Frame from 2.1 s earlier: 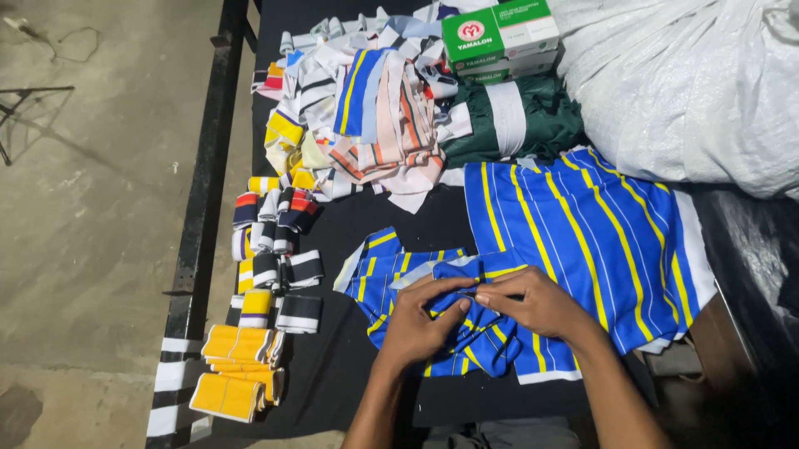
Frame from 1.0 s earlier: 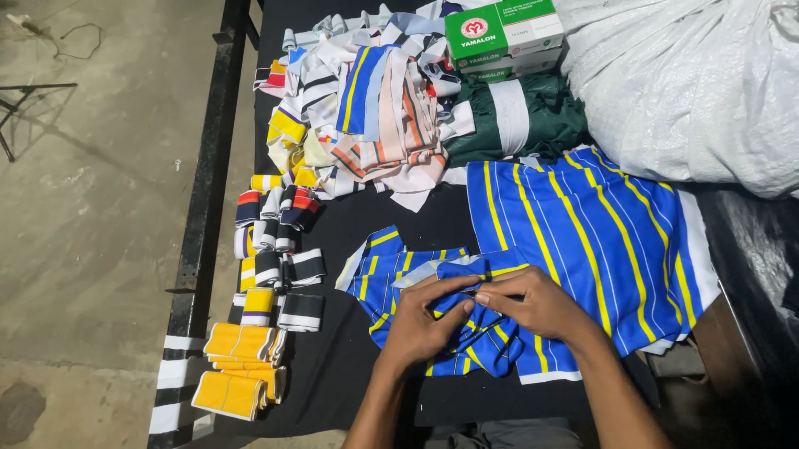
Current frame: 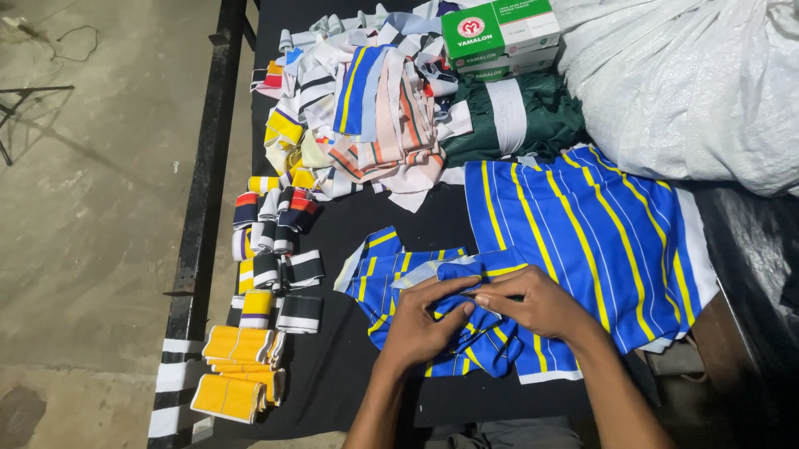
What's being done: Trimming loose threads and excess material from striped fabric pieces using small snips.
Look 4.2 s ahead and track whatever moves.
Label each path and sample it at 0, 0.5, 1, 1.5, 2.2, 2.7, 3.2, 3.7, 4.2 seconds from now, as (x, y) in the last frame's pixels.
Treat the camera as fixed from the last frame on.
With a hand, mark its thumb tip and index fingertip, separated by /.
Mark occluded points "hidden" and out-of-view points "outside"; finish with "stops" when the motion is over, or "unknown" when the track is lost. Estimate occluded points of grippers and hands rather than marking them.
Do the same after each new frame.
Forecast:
small dark thread snips: (489, 296) (511, 278) (500, 282) (521, 274) (528, 268) (525, 270) (519, 270) stops
left hand: (467, 308)/(477, 277) (457, 314)/(443, 243) (442, 296)/(444, 263) (424, 277)/(415, 297) (412, 269)/(427, 254) (435, 286)/(432, 278) (425, 294)/(458, 296) (463, 299)/(472, 297) (467, 309)/(472, 290)
right hand: (480, 295)/(456, 287) (492, 283)/(476, 270) (479, 299)/(468, 282) (502, 290)/(494, 284) (504, 280)/(499, 283) (505, 282)/(495, 281) (498, 279)/(489, 281) (490, 283)/(480, 280) (490, 278)/(480, 255)

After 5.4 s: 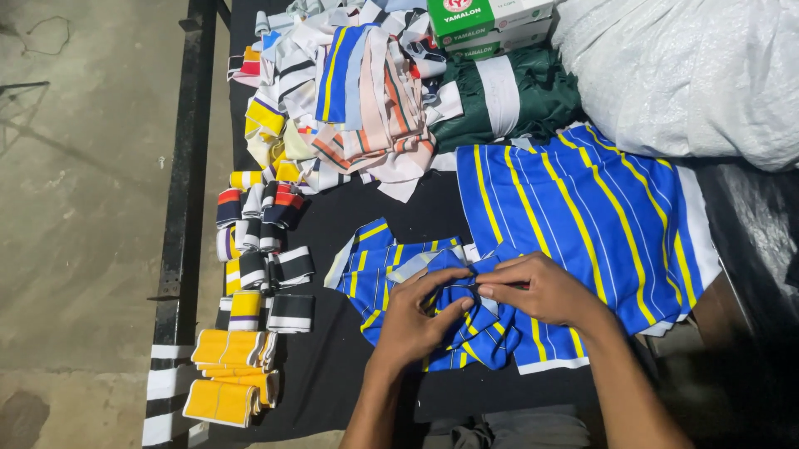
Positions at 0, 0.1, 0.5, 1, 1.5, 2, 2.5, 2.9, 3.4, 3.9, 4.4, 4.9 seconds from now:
small dark thread snips: (494, 286) (494, 286) (492, 285) (494, 286) (494, 286) (494, 285) (494, 286) (493, 285) (491, 287) (491, 288) (491, 289) (509, 271)
right hand: (482, 287)/(462, 281) (482, 288)/(463, 282) (482, 286)/(462, 280) (482, 291)/(462, 283) (479, 288)/(458, 282) (479, 288)/(458, 284) (479, 291)/(457, 285) (480, 289)/(458, 282) (478, 289)/(459, 284) (481, 291)/(461, 288) (481, 293)/(462, 292) (489, 274)/(476, 266)

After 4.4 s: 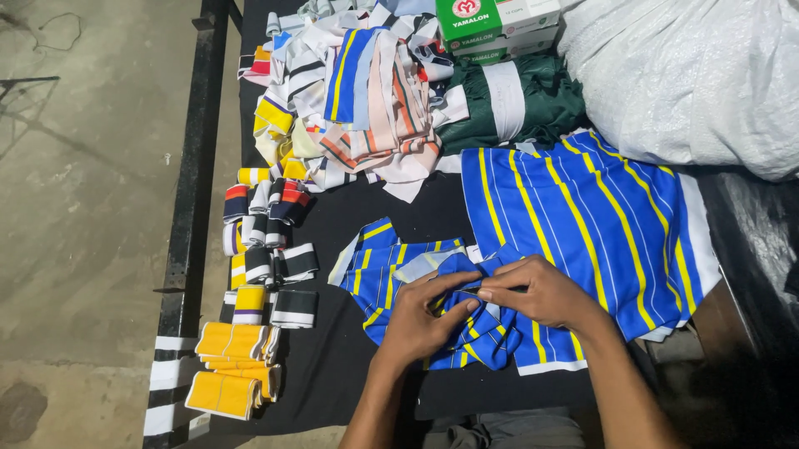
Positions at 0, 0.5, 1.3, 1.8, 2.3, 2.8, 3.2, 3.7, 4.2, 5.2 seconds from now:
small dark thread snips: (493, 289) (512, 272) (496, 268) (503, 260) (511, 256) (510, 256) (507, 260) (503, 269) (497, 269) (495, 282)
left hand: (472, 304)/(479, 273) (471, 302)/(473, 264) (465, 294)/(467, 260) (439, 279)/(461, 265) (429, 285)/(460, 278) (445, 290)/(474, 287) (464, 298)/(470, 293) (465, 298)/(469, 285) (468, 300)/(476, 288) (460, 288)/(462, 269)
right hand: (483, 293)/(464, 292) (492, 275)/(479, 266) (475, 284)/(469, 274) (482, 272)/(475, 263) (490, 265)/(483, 257) (490, 264)/(485, 258) (485, 269)/(478, 260) (480, 273)/(475, 265) (475, 275)/(472, 268) (484, 292)/(473, 282)

